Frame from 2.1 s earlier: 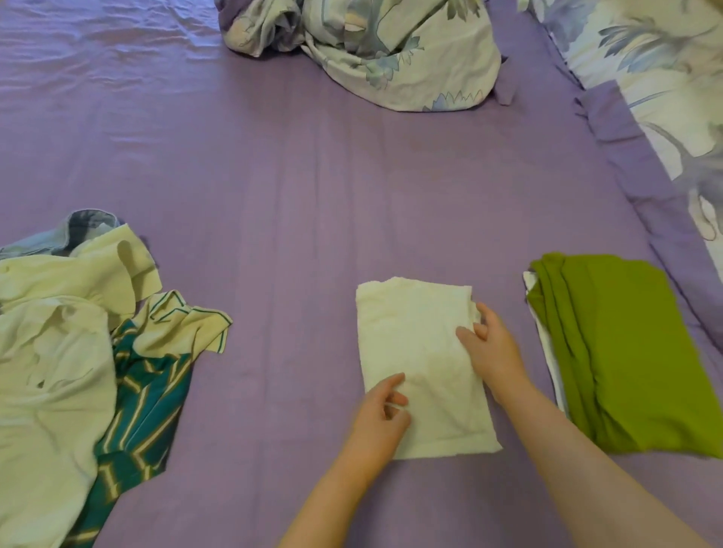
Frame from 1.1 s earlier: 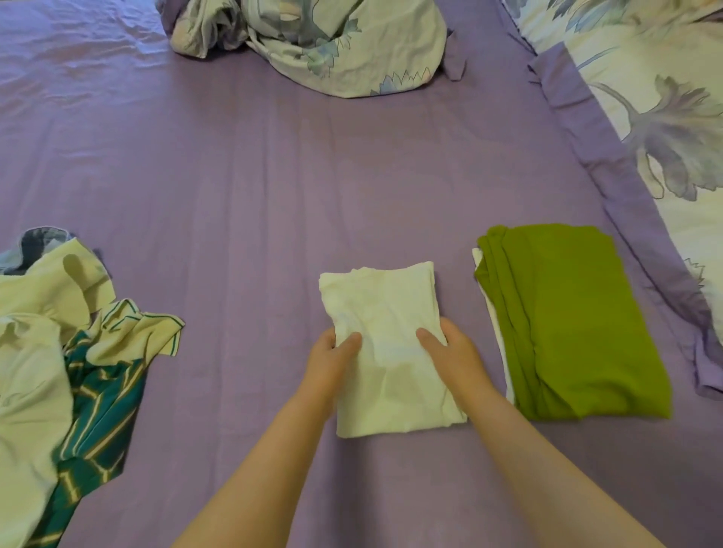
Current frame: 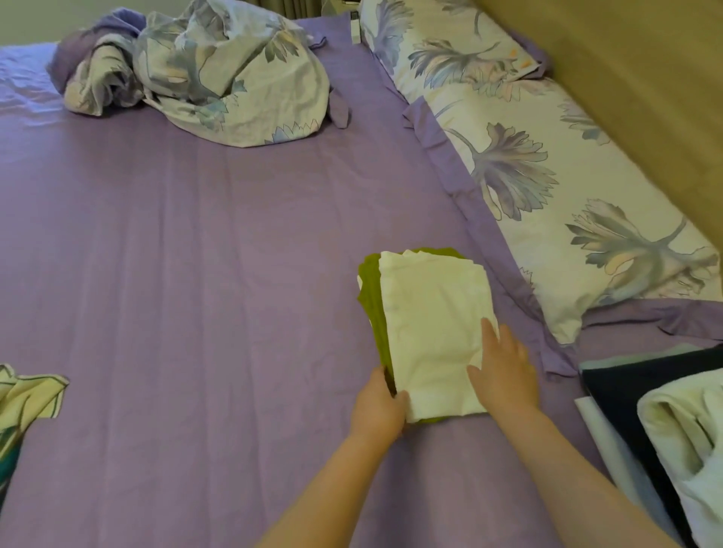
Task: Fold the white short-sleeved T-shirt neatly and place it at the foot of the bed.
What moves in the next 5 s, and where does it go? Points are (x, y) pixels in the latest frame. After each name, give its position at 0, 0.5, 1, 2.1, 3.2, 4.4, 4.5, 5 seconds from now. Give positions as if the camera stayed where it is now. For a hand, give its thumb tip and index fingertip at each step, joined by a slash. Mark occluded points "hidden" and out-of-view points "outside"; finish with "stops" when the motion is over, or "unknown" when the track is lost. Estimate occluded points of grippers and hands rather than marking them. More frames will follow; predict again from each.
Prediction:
folded white garment: (438, 336) (456, 318) stops
left hand: (400, 390)/(388, 364) (245, 513)/(240, 491) outside outside outside unknown
right hand: (470, 361)/(487, 316) (314, 461)/(318, 437) outside outside outside unknown

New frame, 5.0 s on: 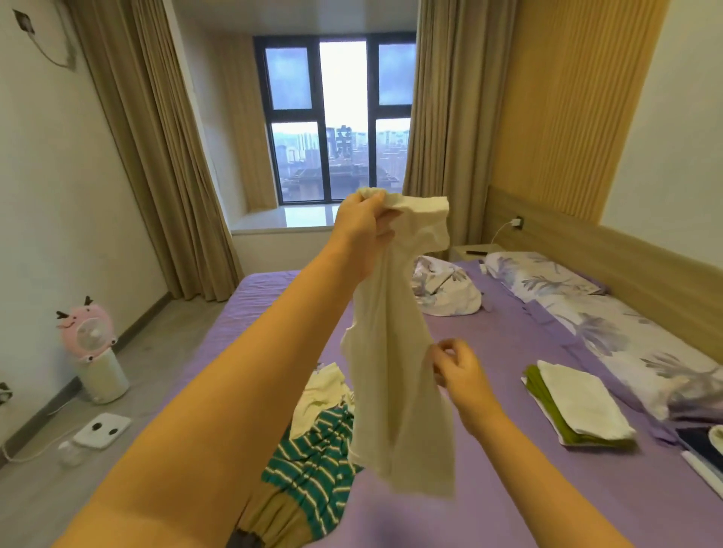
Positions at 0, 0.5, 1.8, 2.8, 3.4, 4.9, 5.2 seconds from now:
white V-neck short-sleeved T-shirt: (395, 356) (553, 383) (552, 338) (553, 362) (597, 349) (589, 366) (610, 359)
left hand: (385, 197)/(391, 199) (515, 342)/(493, 327) (502, 306)/(511, 307) (478, 293)/(475, 304) (533, 282)/(538, 283) (564, 341)/(544, 312) (573, 306)/(562, 320)
right hand: (427, 347)/(426, 354) (513, 269)/(513, 278) (540, 291)/(531, 295) (557, 299)/(541, 300) (572, 297)/(577, 279) (546, 302)/(545, 302) (573, 302)/(575, 289)

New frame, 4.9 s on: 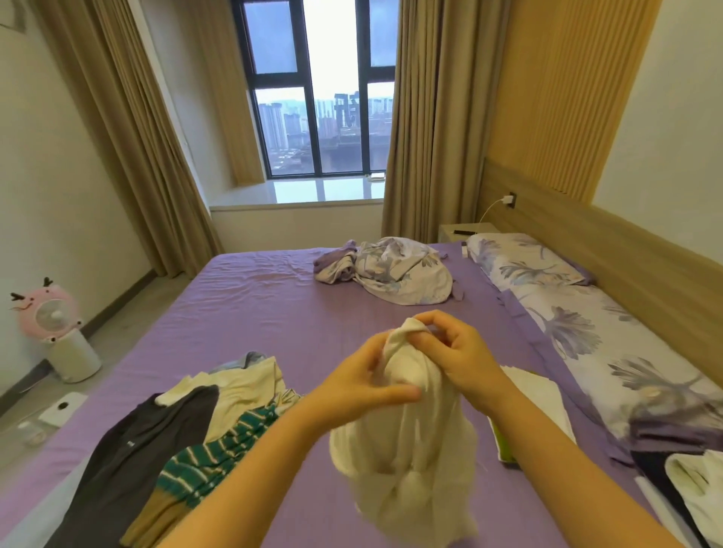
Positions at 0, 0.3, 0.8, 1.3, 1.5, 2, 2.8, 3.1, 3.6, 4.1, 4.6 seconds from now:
white V-neck short-sleeved T-shirt: (409, 441) (446, 429) (406, 396) (432, 455) (449, 459) (415, 422) (428, 437) (396, 423) (407, 408) (462, 460) (409, 432)
left hand: (419, 385)/(412, 340) (445, 335)/(440, 348) (372, 302)/(372, 297) (403, 351)/(410, 357) (449, 390)/(439, 384) (404, 290)/(417, 292) (414, 328)/(391, 341) (391, 316)/(377, 345) (336, 329)/(345, 334) (416, 359)/(411, 362) (411, 316)/(431, 334)
right hand: (408, 329)/(404, 329) (449, 328)/(453, 311) (454, 372)/(452, 374) (453, 345)/(446, 357) (482, 334)/(480, 352) (437, 369)/(446, 345) (415, 363)/(439, 355) (483, 345)/(468, 346) (449, 314)/(438, 332) (473, 332)/(476, 340) (430, 367)/(442, 358)

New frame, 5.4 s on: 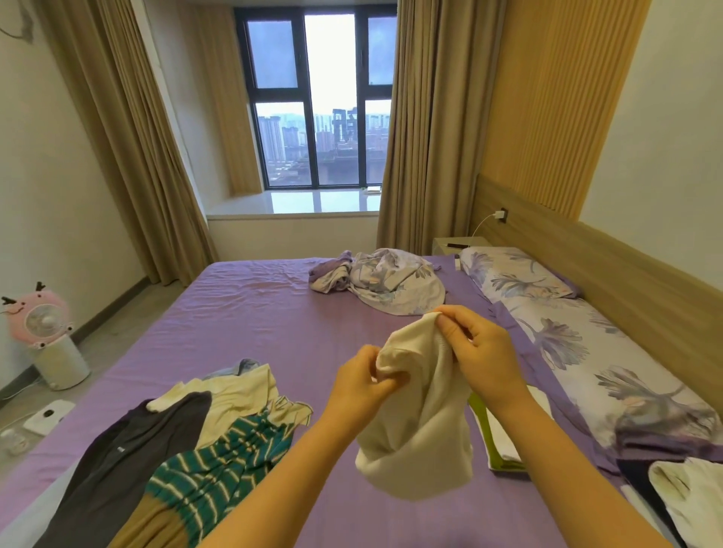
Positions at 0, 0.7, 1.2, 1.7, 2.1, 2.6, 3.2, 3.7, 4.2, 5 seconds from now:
white V-neck short-sleeved T-shirt: (418, 412) (382, 428) (396, 459) (394, 458) (367, 432) (385, 436) (381, 433) (410, 436) (400, 430) (365, 421)
left hand: (403, 371)/(391, 370) (390, 310)/(396, 321) (375, 365)/(380, 375) (404, 377)/(396, 380) (366, 309)/(383, 318) (375, 391)/(372, 384) (370, 296)/(384, 300) (399, 324)/(411, 339) (389, 360)/(389, 378) (349, 289)/(376, 309)
right hand: (441, 316)/(429, 309) (423, 348)/(413, 349) (408, 341)/(398, 351) (436, 337)/(422, 348) (388, 385)/(391, 365) (448, 325)/(435, 330) (414, 333)/(430, 358) (394, 348)/(392, 305) (427, 315)/(418, 330) (365, 362)/(370, 344)

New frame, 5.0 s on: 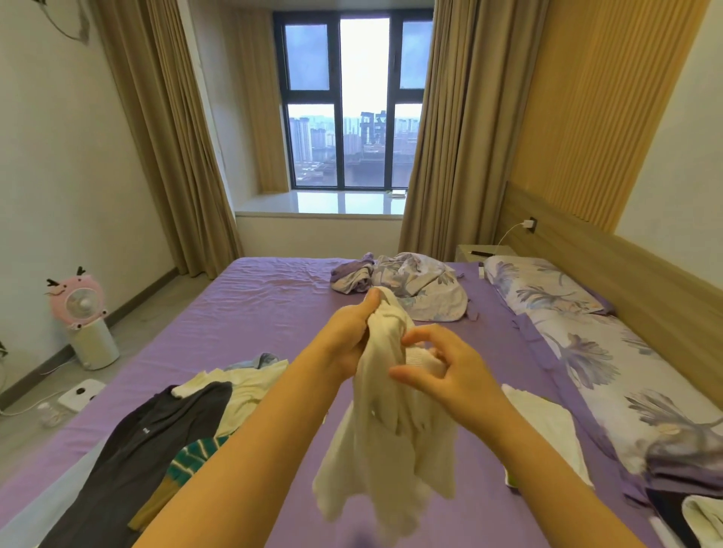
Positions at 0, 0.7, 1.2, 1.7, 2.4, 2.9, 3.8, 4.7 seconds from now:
white V-neck short-sleeved T-shirt: (387, 424) (410, 455) (385, 431) (435, 447) (416, 431) (449, 441) (416, 448) (332, 434)
left hand: (378, 291)/(403, 312) (363, 351)/(386, 363) (335, 322)/(371, 333) (392, 420)/(390, 401) (348, 329)/(368, 351) (422, 365)/(431, 359) (338, 353)/(337, 361) (276, 298)/(283, 307)
right hand: (392, 365)/(398, 347) (418, 357)/(423, 344) (431, 359)/(424, 360) (438, 343)/(428, 346) (507, 338)/(500, 338) (444, 350)/(446, 339) (489, 335)/(493, 340) (469, 334)/(466, 321)

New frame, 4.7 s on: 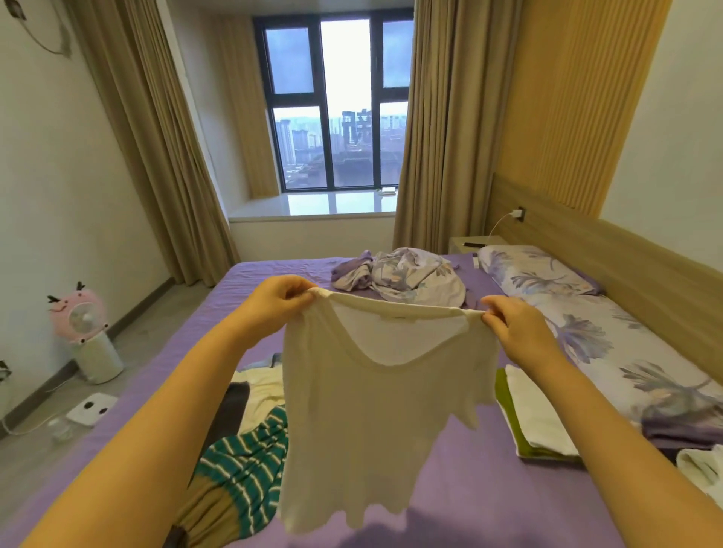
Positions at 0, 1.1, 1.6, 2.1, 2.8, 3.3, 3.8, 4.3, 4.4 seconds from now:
white V-neck short-sleeved T-shirt: (373, 407) (353, 487) (368, 509) (414, 481) (409, 461) (400, 439) (398, 443) (400, 433) (398, 435)
left hand: (315, 290)/(320, 298) (268, 321)/(269, 323) (277, 366)/(272, 373) (348, 400)/(347, 402) (355, 414)/(356, 418) (368, 394)/(363, 386) (439, 424)/(437, 411) (441, 409)/(443, 395) (444, 402)/(444, 392)
right hand: (485, 312)/(480, 301) (510, 358)/(486, 345) (513, 379)/(503, 379) (464, 406)/(461, 405) (445, 415)/(443, 413) (439, 397)/(440, 391) (461, 425)/(467, 424) (462, 414)/(465, 421) (466, 421)/(471, 422)

